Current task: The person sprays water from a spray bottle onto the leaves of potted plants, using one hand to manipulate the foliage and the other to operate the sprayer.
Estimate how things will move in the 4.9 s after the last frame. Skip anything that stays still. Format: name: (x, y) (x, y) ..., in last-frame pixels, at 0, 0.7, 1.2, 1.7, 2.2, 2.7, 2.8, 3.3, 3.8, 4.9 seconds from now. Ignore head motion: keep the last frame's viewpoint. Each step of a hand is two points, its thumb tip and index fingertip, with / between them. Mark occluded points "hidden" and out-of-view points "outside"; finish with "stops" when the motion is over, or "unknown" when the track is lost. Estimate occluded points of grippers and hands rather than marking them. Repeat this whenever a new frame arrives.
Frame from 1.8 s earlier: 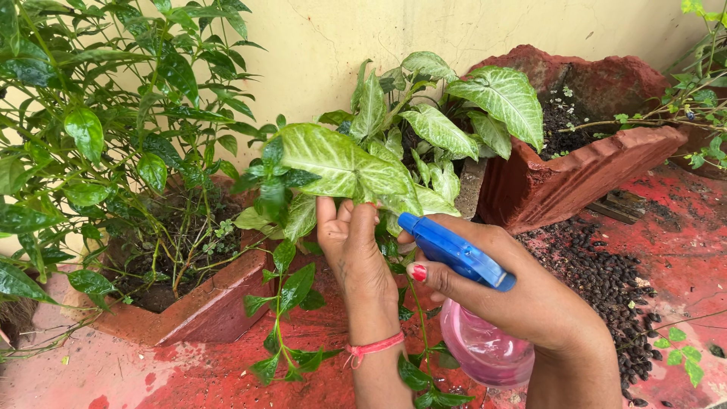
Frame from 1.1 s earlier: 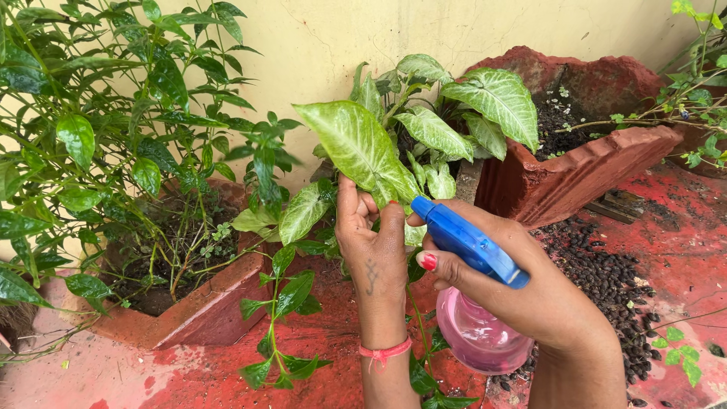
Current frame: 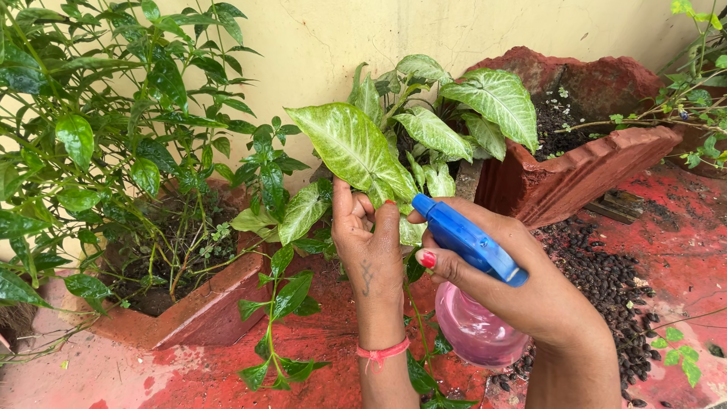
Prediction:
pink spray bottle with blue trigger head: (477, 293) (475, 288) (472, 298) (505, 277) (494, 302) (488, 306) (491, 306) (491, 303) (505, 282) (503, 266)
left hand: (393, 204)/(351, 155) (390, 203)/(349, 155) (391, 199)/(340, 158) (350, 200)/(312, 196) (343, 205)/(349, 185) (348, 201)/(356, 179) (347, 199)/(356, 179) (352, 199)/(360, 178) (402, 192)/(378, 167) (402, 144)/(402, 136)
right hand: (434, 265)/(423, 215) (423, 263)/(415, 221) (428, 250)/(414, 220) (480, 231)/(476, 191) (449, 261)/(432, 229) (451, 269)/(428, 227) (448, 270)/(427, 233) (455, 268)/(430, 225) (472, 237)/(462, 198) (468, 212)/(462, 183)

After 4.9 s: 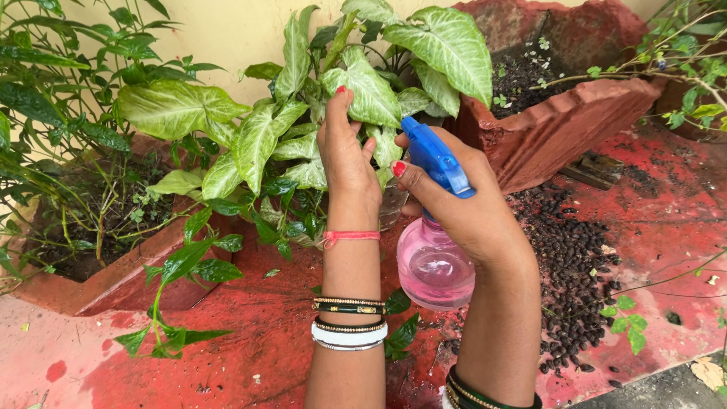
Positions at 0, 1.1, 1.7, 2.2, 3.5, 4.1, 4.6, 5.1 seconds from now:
pink spray bottle with blue trigger head: (437, 229) (471, 214) (489, 219) (481, 223) (439, 221) (417, 227) (421, 229) (438, 257)
left hand: (342, 94)/(351, 86) (387, 68)/(379, 48) (413, 77)/(425, 65) (393, 84)/(410, 70) (241, 100)/(247, 87) (267, 81)/(287, 77) (271, 79)/(290, 75) (271, 67)/(310, 62)
right hand: (401, 170)/(401, 138) (450, 154)/(456, 114) (463, 160)/(466, 117) (454, 167)/(449, 134) (404, 181)/(399, 147) (379, 194)/(364, 159) (382, 192)/(367, 159) (388, 214)/(383, 168)

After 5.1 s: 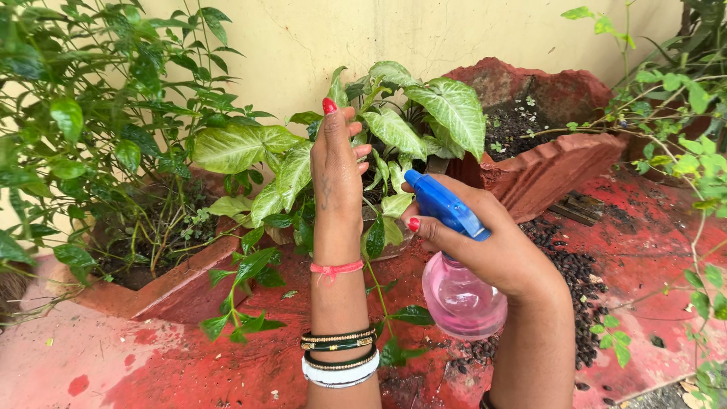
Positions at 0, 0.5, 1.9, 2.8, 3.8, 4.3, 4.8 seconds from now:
pink spray bottle with blue trigger head: (458, 265) (480, 285) (496, 297) (501, 305) (406, 299) (322, 261) (398, 249)
left hand: (329, 115)/(350, 111) (373, 175)/(378, 210) (311, 160)/(359, 151) (311, 157)/(351, 141) (207, 166)/(230, 156) (164, 170)/(189, 142) (235, 164)/(258, 142)
right hand: (418, 228)/(412, 194) (432, 239)/(427, 193) (449, 252)/(440, 205) (449, 249)/(437, 211) (350, 257)/(347, 203) (259, 230)/(267, 169) (355, 212)/(354, 161)

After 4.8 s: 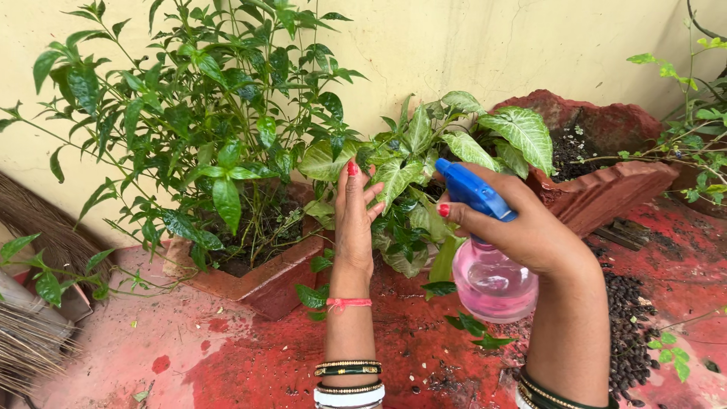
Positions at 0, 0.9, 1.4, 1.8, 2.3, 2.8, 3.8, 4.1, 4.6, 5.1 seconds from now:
pink spray bottle with blue trigger head: (488, 247) (500, 255) (459, 246) (458, 240) (421, 239) (376, 251) (397, 265) (390, 265) (384, 272) (392, 273)
left hand: (352, 172)/(355, 156) (362, 170)/(369, 148) (358, 172)/(367, 148) (354, 171)/(363, 149) (321, 175)/(309, 149) (230, 179)/(239, 157) (242, 192)/(273, 152) (223, 199)/(251, 159) (210, 203)/(263, 144) (215, 207)/(268, 159)
right hand: (454, 213)/(449, 173) (458, 219)/(452, 174) (421, 209)/(411, 175) (422, 199)/(412, 167) (389, 207)/(383, 159) (337, 215)/(332, 165) (349, 239)/(340, 198) (345, 244)/(332, 200) (335, 245)/(322, 204) (342, 242)/(328, 203)

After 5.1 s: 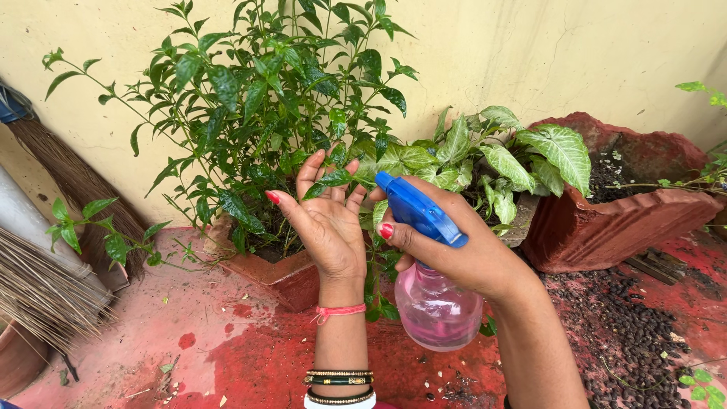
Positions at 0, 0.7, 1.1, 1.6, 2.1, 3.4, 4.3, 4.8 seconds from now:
pink spray bottle with blue trigger head: (432, 270) (441, 260) (443, 266) (441, 266) (441, 262) (442, 255) stops
left hand: (270, 195)/(319, 155) (276, 193)/(321, 156) (279, 194)/(323, 156) (279, 193)/(324, 157) (281, 192)/(323, 156) (269, 192)/(308, 158) (267, 194)/(300, 161) (258, 198)/(287, 165)
right hand: (388, 236)/(375, 199) (405, 227)/(392, 187) (397, 232)/(387, 197) (396, 235)/(384, 198) (402, 233)/(388, 189) (402, 226)/(392, 180) stops

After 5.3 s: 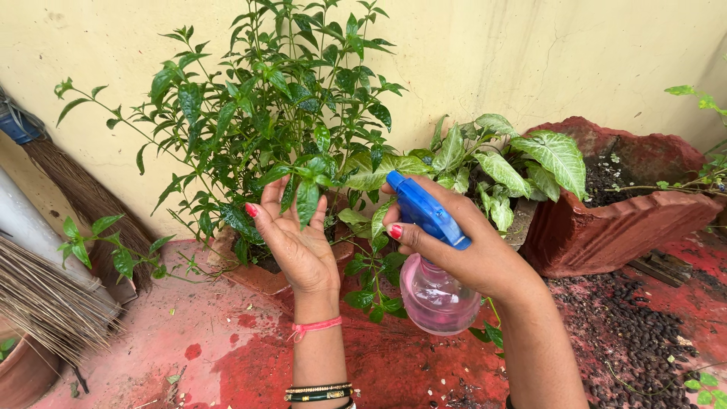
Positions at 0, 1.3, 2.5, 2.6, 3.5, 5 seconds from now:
pink spray bottle with blue trigger head: (436, 261) (381, 253) (415, 265) (410, 270) (456, 253) (491, 240)
left hand: (249, 211)/(281, 179) (244, 112)/(196, 78) (290, 89)/(274, 72) (293, 99)/(270, 76) (263, 59)/(250, 40) (379, 80)/(371, 83)
right hand: (398, 236)/(386, 192) (317, 205)/(313, 161) (320, 194)/(313, 151) (317, 197)/(307, 154) (360, 179)/(355, 141) (398, 170)/(388, 132)

